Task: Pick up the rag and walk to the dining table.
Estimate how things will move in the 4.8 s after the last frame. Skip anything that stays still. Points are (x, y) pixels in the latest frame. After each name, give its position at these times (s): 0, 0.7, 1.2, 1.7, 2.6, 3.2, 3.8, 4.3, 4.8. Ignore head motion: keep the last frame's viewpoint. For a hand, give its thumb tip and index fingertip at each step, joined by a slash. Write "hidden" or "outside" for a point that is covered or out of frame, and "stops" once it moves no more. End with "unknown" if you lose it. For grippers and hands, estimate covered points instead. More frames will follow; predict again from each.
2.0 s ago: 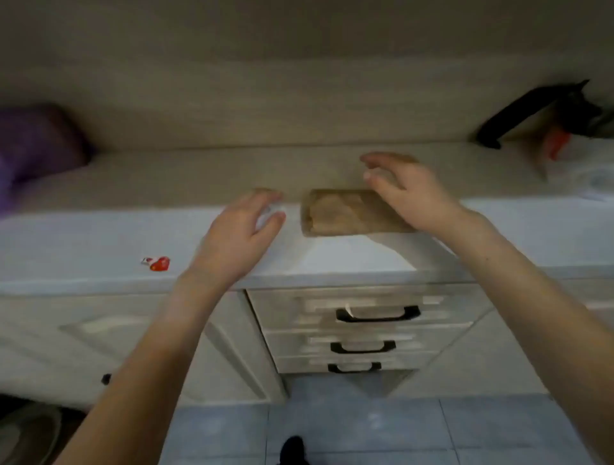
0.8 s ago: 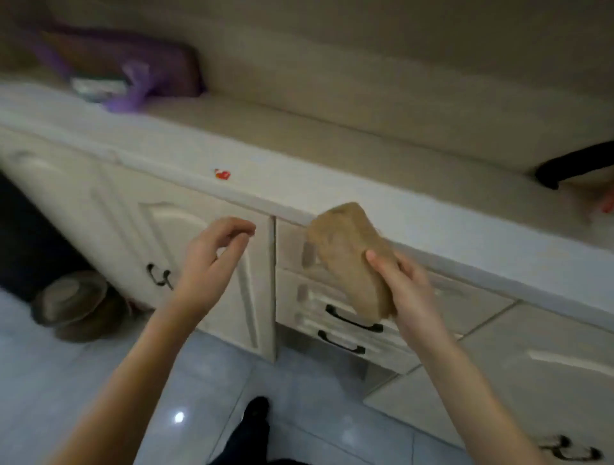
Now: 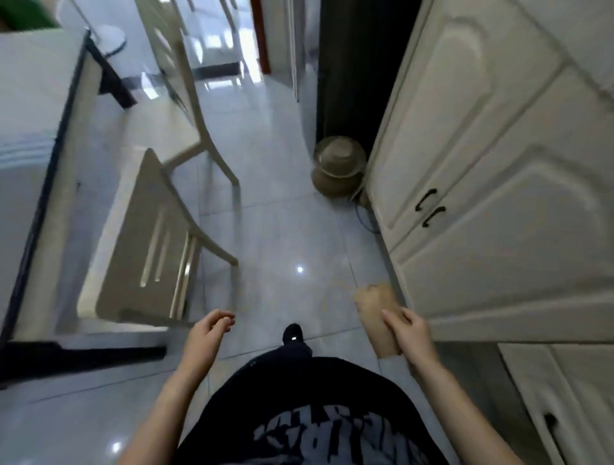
brown rag: (380, 319) (366, 173) (309, 81) (294, 42) outside outside outside outside outside
left hand: (230, 318)/(237, 322) (235, 192)/(242, 192) (213, 137)/(220, 132) (206, 41)/(211, 40) outside outside outside outside outside
right hand: (381, 315)/(383, 314) (366, 167)/(368, 172) (307, 75)/(309, 79) (293, 34)/(298, 42) outside outside outside outside outside

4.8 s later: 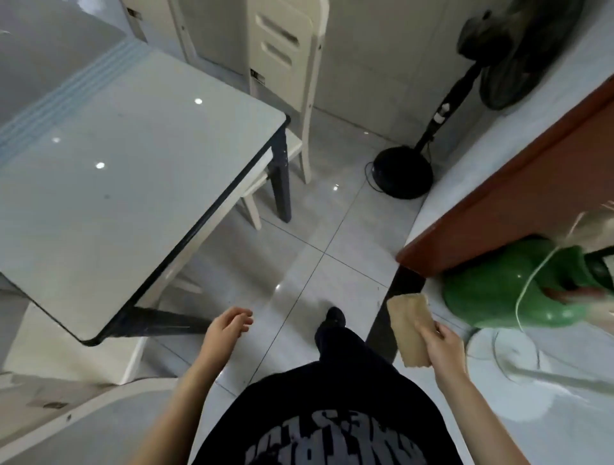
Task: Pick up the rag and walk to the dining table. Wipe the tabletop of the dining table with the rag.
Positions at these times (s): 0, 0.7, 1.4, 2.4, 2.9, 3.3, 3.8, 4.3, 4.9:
brown rag: (412, 329) (301, 152) (236, 115) (167, 75) (236, 122) (159, 82) (181, 109) (129, 68) (159, 100)
left hand: (247, 317)/(255, 319) (196, 212)/(200, 208) (185, 138)/(173, 140) (180, 147)/(162, 143) stops
right hand: (415, 321)/(419, 322) (298, 147)/(301, 145) (242, 110)/(235, 109) (155, 77)/(157, 71) (231, 136)/(222, 129) (149, 86)/(151, 79) (174, 117)/(170, 113) (113, 68)/(118, 62) (151, 106)/(151, 104)

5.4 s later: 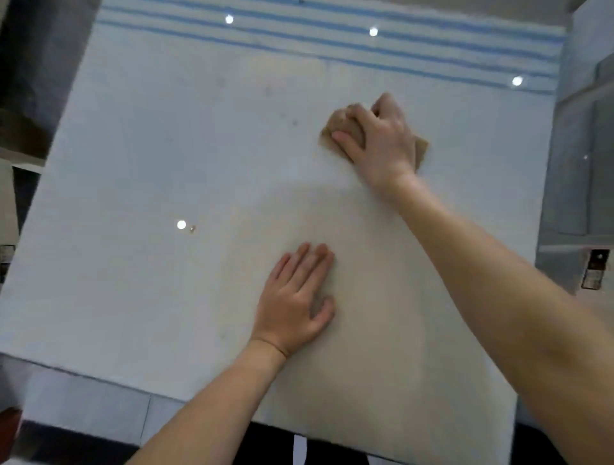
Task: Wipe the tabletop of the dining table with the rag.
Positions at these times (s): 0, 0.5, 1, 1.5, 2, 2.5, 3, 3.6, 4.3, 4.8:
brown rag: (365, 137) (373, 370) (372, 413) (290, 399) (345, 192) (251, 295) (362, 115) (263, 345) (220, 122) (321, 187)
left hand: (328, 295)/(327, 253) (323, 288)/(326, 253) (325, 295)/(328, 260) (158, 293)/(149, 258) (156, 285)/(152, 251) stops
right hand: (336, 130)/(352, 117) (339, 371)/(348, 344) (335, 412)/(343, 384) (253, 403)/(263, 376) (318, 183)/(336, 166) (217, 303)/(231, 282) (337, 103)/(358, 93) (234, 366)/(231, 347) (191, 122)/(204, 109) (294, 192)/(310, 174)

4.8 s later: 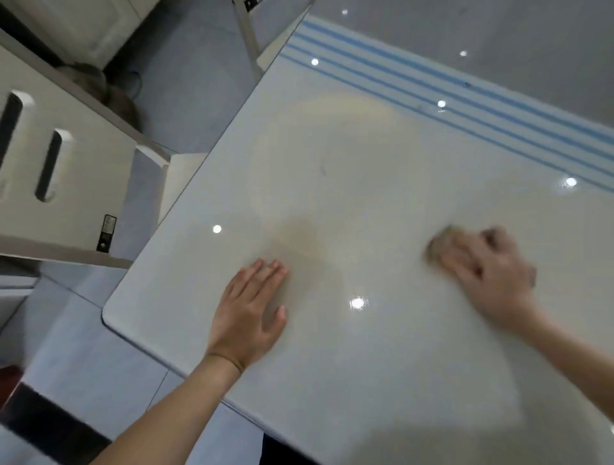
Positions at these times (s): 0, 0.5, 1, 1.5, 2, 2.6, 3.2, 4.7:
brown rag: (470, 257) (338, 135) (394, 234) (400, 167) (296, 87) (342, 108) (355, 360) (164, 335)
left hand: (281, 304)/(282, 268) (282, 307)/(285, 269) (281, 306)/(283, 268) (222, 188)/(221, 163) (220, 189)/(224, 161) (218, 192)/(220, 163) (218, 192)/(221, 161) (193, 211)/(205, 182)
right hand: (443, 254)/(452, 239) (314, 124)/(328, 111) (370, 227)/(380, 213) (376, 146)/(392, 142) (271, 79)/(285, 75) (320, 104)/(335, 98) (335, 346)/(357, 329) (141, 318)/(170, 307)

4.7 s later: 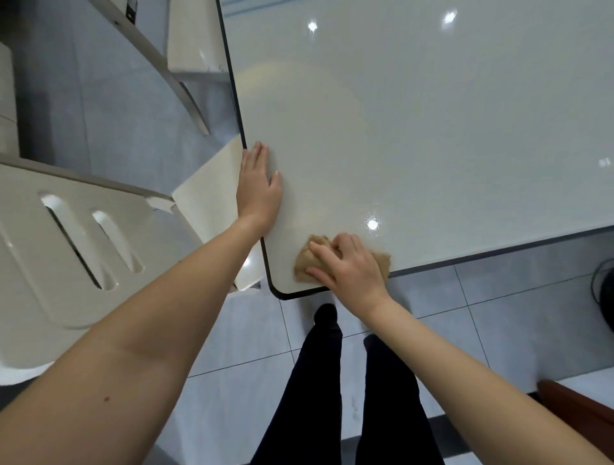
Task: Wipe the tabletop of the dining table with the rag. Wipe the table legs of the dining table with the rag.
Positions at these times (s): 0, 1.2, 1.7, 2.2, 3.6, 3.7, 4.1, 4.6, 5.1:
brown rag: (336, 262) outside (362, 323) (318, 297) (308, 286) stops
left hand: (273, 172)/(261, 146) outside/(329, 464) (290, 296)/(280, 273) (295, 281)/(298, 270) (294, 283)/(298, 269) (293, 284)/(298, 268) (293, 276)/(298, 264) (292, 279)/(299, 270) (292, 278)/(298, 261)
right hand: (311, 263)/(319, 246) (541, 424)/(511, 415) (368, 300)/(356, 301) (313, 300)/(321, 293) (304, 289)/(311, 283) (305, 288)/(310, 285) (308, 284)/(312, 281) (303, 283)/(310, 281) (302, 285)/(309, 283)

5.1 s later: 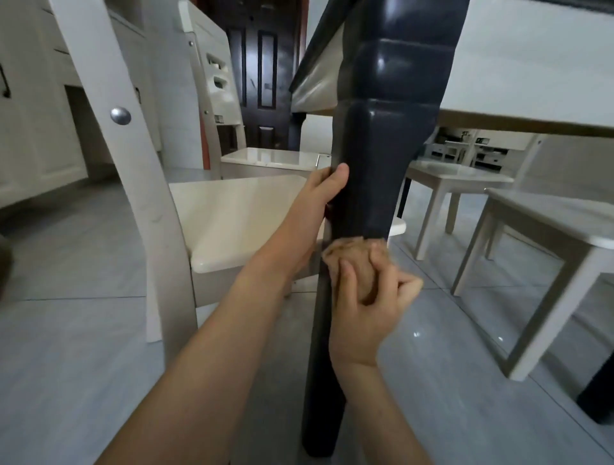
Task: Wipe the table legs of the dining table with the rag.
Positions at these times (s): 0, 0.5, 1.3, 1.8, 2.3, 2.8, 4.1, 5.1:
brown rag: (356, 268) (373, 259) (350, 343) (352, 335) (355, 324) (341, 377) (339, 366) (333, 426)
left hand: (347, 166)/(354, 171) (347, 168)/(351, 172) (364, 228)/(338, 192) (357, 257)/(339, 223) (362, 267)/(336, 244) (355, 285)/(334, 259) (358, 299)/(335, 258) (357, 292)/(339, 261)
right hand: (346, 264)/(364, 258) (378, 255)/(390, 249) (347, 343)/(353, 335) (353, 329)/(355, 323) (361, 323)/(347, 325) (342, 374)/(348, 372) (337, 356)/(352, 351) (335, 411)/(341, 412)

